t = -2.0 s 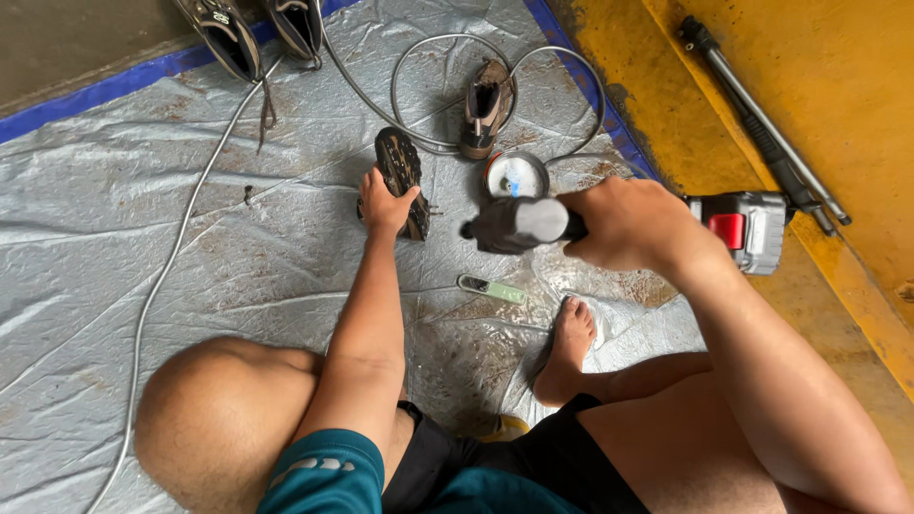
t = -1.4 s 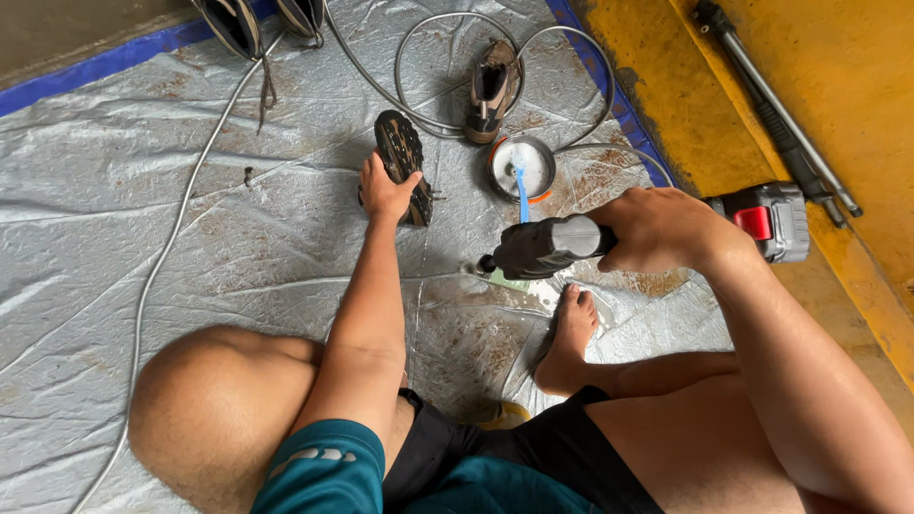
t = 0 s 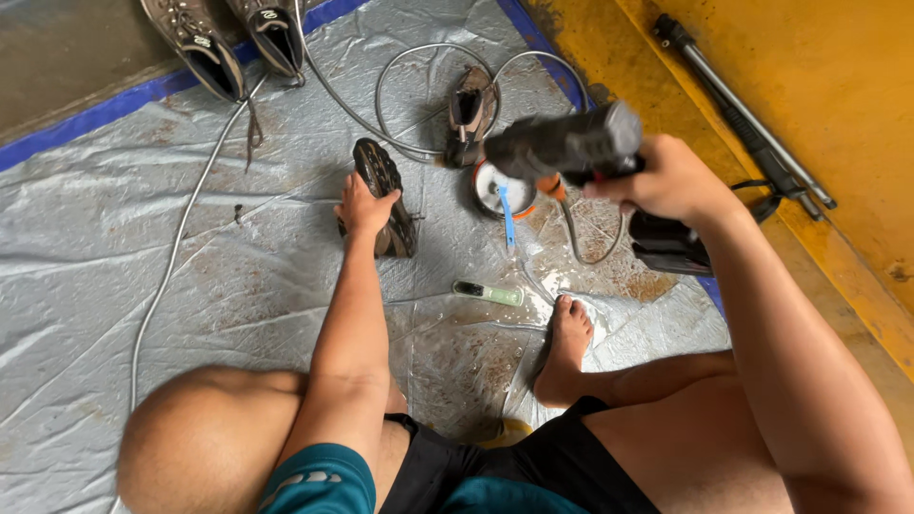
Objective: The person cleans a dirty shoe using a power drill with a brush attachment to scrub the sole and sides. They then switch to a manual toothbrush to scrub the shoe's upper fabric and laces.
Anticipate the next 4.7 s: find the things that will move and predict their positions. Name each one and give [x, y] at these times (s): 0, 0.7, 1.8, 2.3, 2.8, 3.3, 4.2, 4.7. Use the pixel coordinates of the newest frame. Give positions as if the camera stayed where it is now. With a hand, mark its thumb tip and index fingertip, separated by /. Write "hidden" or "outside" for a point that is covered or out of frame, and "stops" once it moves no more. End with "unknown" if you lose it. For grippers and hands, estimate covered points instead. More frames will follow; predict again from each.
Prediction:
brown hiking shoe with black sole: [383, 197] [394, 231] [404, 222] [404, 229] [409, 227] [408, 228] [421, 234] [421, 235]
black cordless pressure washer gun: [614, 178] [573, 227] [577, 227] [583, 233] stops
blue long-handled scrub brush: [507, 216] [507, 216] [507, 216] [496, 197] [508, 200] [507, 213] [506, 221] [506, 221]
left hand: [397, 191]/[362, 173] [406, 206]/[372, 198] [418, 216]/[386, 187] [395, 236]/[392, 195] [401, 234]/[396, 192] [400, 236]/[396, 196] [423, 199]/[419, 203] [430, 195]/[423, 183]
right hand: [583, 196]/[602, 189] [568, 221]/[568, 230] [550, 219]/[569, 216] [478, 218]/[495, 212] [514, 219]/[512, 226] [516, 236]/[518, 237] [423, 204]/[437, 175] [430, 212]/[439, 184]

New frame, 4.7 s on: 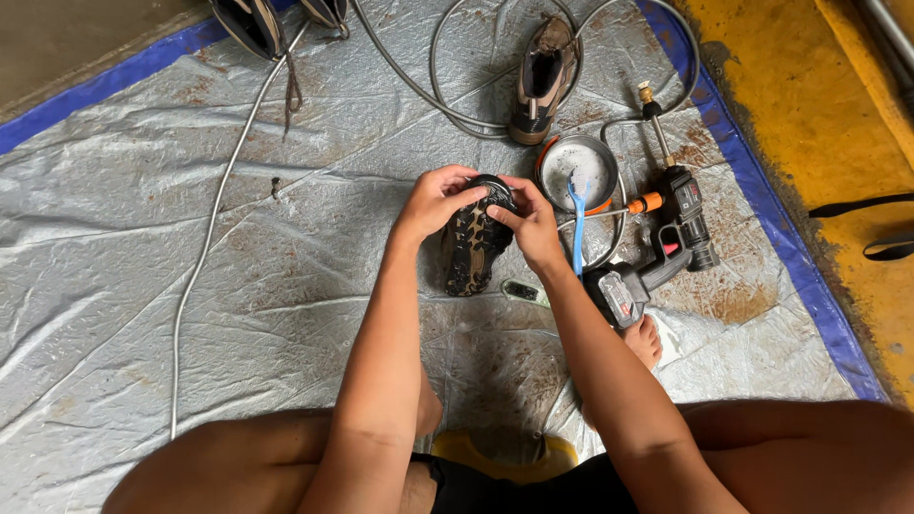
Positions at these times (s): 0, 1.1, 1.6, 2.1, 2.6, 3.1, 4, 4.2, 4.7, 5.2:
brown hiking shoe with black sole: [474, 236] [470, 224] [475, 225] [469, 214] [469, 188] [479, 184] [486, 190] [482, 207] [478, 221] [484, 244]
blue long-handled scrub brush: [578, 226] [578, 226] [584, 215] [590, 228] [590, 228] [590, 228] [590, 228] [584, 205] [588, 198] [593, 192]
left hand: [489, 192]/[482, 174] [472, 178]/[468, 164] [480, 199]/[472, 173] [464, 174]/[459, 160] [453, 123]/[450, 123] [467, 117]/[460, 114] [477, 126]/[469, 119] [479, 156]/[468, 145] [469, 177]/[460, 163] [479, 203]/[470, 184]
right hand: [487, 209]/[500, 175] [501, 186]/[516, 175] [578, 235]/[586, 229] [529, 227]/[542, 221] [482, 232]/[502, 177] [486, 216]/[511, 180] [492, 240]/[518, 184] [558, 195]/[572, 194] [579, 216]/[583, 211] [595, 204]/[600, 197]

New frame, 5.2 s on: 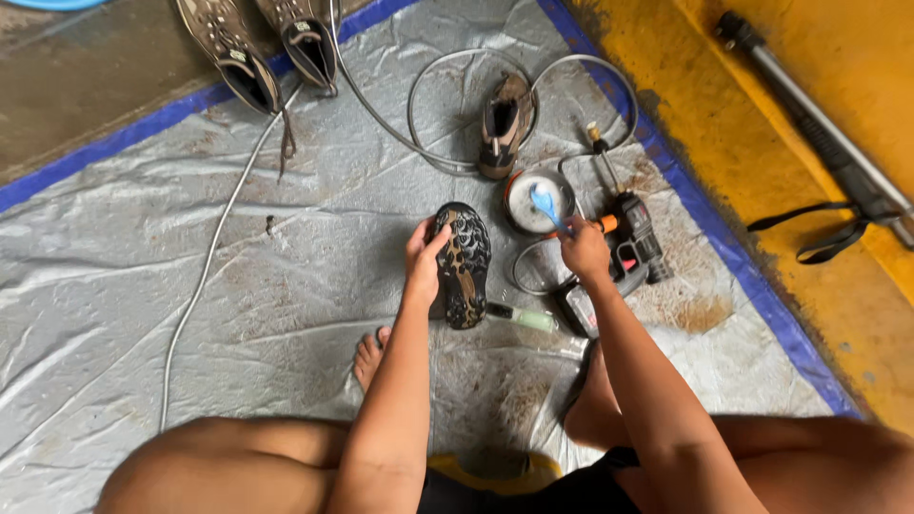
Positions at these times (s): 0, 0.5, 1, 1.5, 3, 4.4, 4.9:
brown hiking shoe with black sole: [461, 264] [461, 252] [481, 271] [498, 249] [478, 266] [476, 268] [482, 272]
blue long-handled scrub brush: [557, 218] [564, 163] [582, 174] [576, 187] [575, 181] [569, 187] [575, 173]
left hand: [454, 227]/[446, 213] [462, 198]/[453, 182] [477, 219]/[462, 197] [483, 225]/[472, 192] [477, 235]/[455, 216] [472, 233]/[450, 213] [481, 235]/[463, 216]
right hand: [561, 231]/[565, 225] [547, 165]/[551, 160] [546, 170]/[539, 164] [525, 193]/[522, 182] [495, 200]/[531, 205] [494, 205]/[532, 206] [509, 190]/[543, 189]

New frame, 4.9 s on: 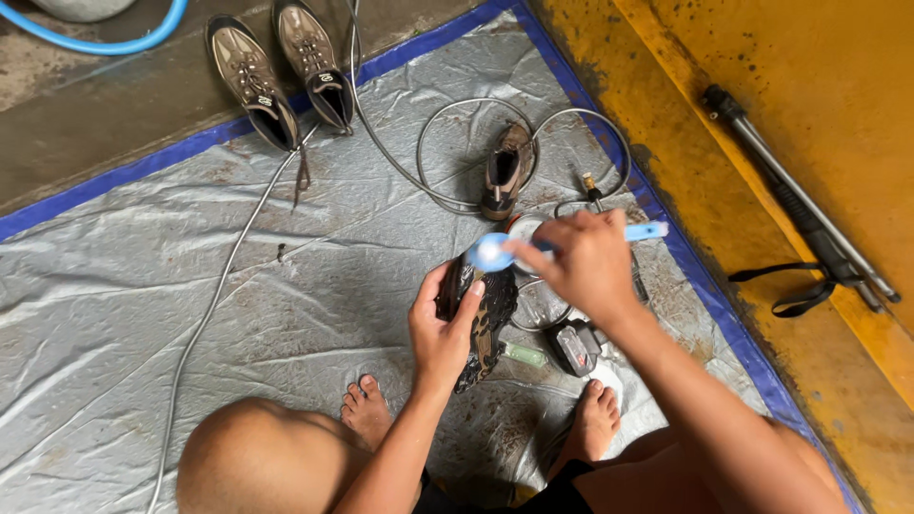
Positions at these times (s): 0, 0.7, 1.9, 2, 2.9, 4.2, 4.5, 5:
brown hiking shoe with black sole: [478, 317] [480, 326] [487, 308] [486, 301] [480, 302] [476, 299] [473, 298] [469, 292]
blue long-handled scrub brush: [566, 243] [546, 252] [576, 217] [552, 236] [560, 226] [546, 229] [557, 227] [551, 231]
left hand: [479, 284]/[463, 264] [469, 287]/[455, 262] [484, 262]/[471, 242] [480, 254]/[466, 237] [484, 252]/[467, 228] [475, 254]/[458, 234] [473, 251]/[456, 231] [460, 247]/[439, 229]
right hand: [506, 248]/[537, 247] [480, 264]/[521, 266] [510, 223]/[554, 224] [485, 244]/[530, 240] [497, 229]/[543, 231] [480, 236]/[527, 240] [502, 220]/[544, 229] [500, 227]/[541, 233]

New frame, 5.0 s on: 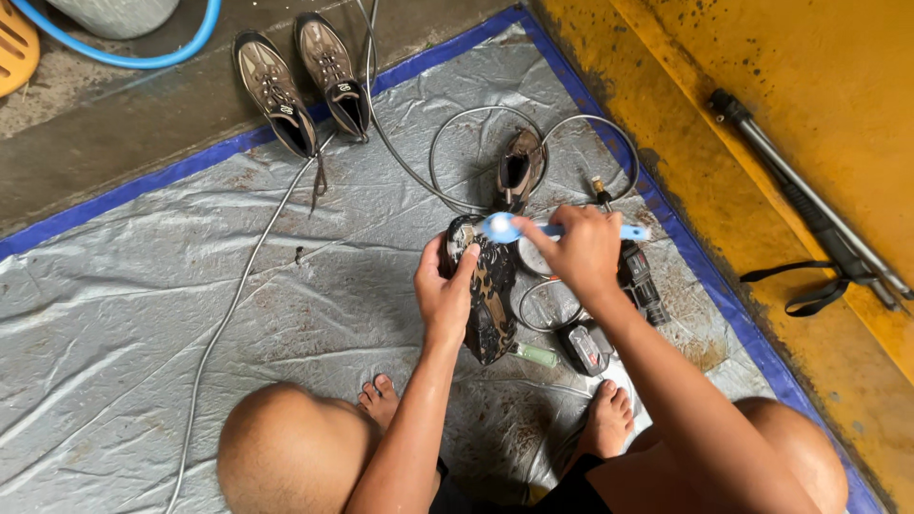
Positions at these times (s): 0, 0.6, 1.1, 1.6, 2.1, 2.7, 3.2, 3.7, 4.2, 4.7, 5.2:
brown hiking shoe with black sole: [483, 290] [484, 293] [486, 294] [482, 292] [457, 291] [444, 298] [444, 297] [479, 304] [479, 303] [479, 302] [462, 296]
blue long-handled scrub brush: [563, 230] [570, 222] [563, 227] [583, 228] [563, 231] [564, 242] [578, 228] [594, 219] [591, 218] [587, 219] [540, 262]
left hand: [474, 246]/[454, 229] [479, 248]/[458, 229] [499, 272]/[479, 246] [502, 280]/[486, 247] [514, 284]/[497, 260] [499, 280]/[483, 250] [500, 276]/[482, 249] [495, 270]/[478, 243] [494, 268]/[475, 244] [489, 266]/[472, 243] [455, 247]/[445, 226]
right hand: [513, 226]/[553, 232] [519, 218]/[559, 224] [493, 239]/[545, 244] [527, 228]/[568, 238] [496, 243]/[548, 243] [496, 270]/[545, 255] [507, 244]/[559, 240] [526, 229]/[577, 223] [522, 231]/[570, 223] [526, 224]/[572, 222] [523, 262]/[503, 243]

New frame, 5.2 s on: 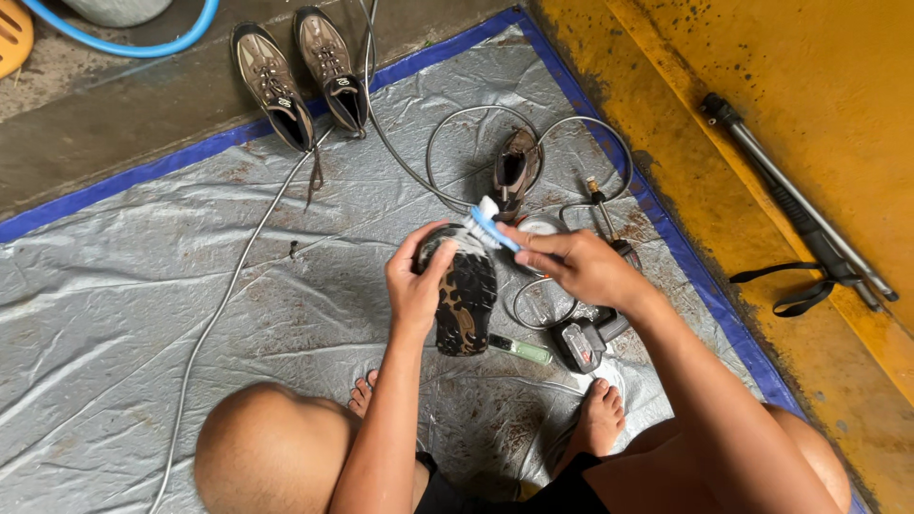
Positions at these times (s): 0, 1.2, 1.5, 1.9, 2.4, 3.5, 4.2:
brown hiking shoe with black sole: [460, 290] [477, 311] [454, 289] [457, 291] [459, 298] [470, 285] [461, 291]
blue long-handled scrub brush: [537, 257] [519, 256] [527, 273] [526, 270] [521, 264] [556, 276] [548, 290]
left hand: [454, 241]/[444, 221] [478, 260]/[467, 240] [421, 241]/[418, 228] [428, 243]/[423, 228] [445, 246]/[437, 231] [487, 273]/[466, 254] [480, 297]/[468, 260]
right hand: [520, 257]/[501, 238] [504, 258]/[485, 230] [512, 276]/[488, 250] [511, 273]/[486, 246] [510, 266]/[490, 244] [521, 271]/[501, 257] [514, 287]/[495, 269]

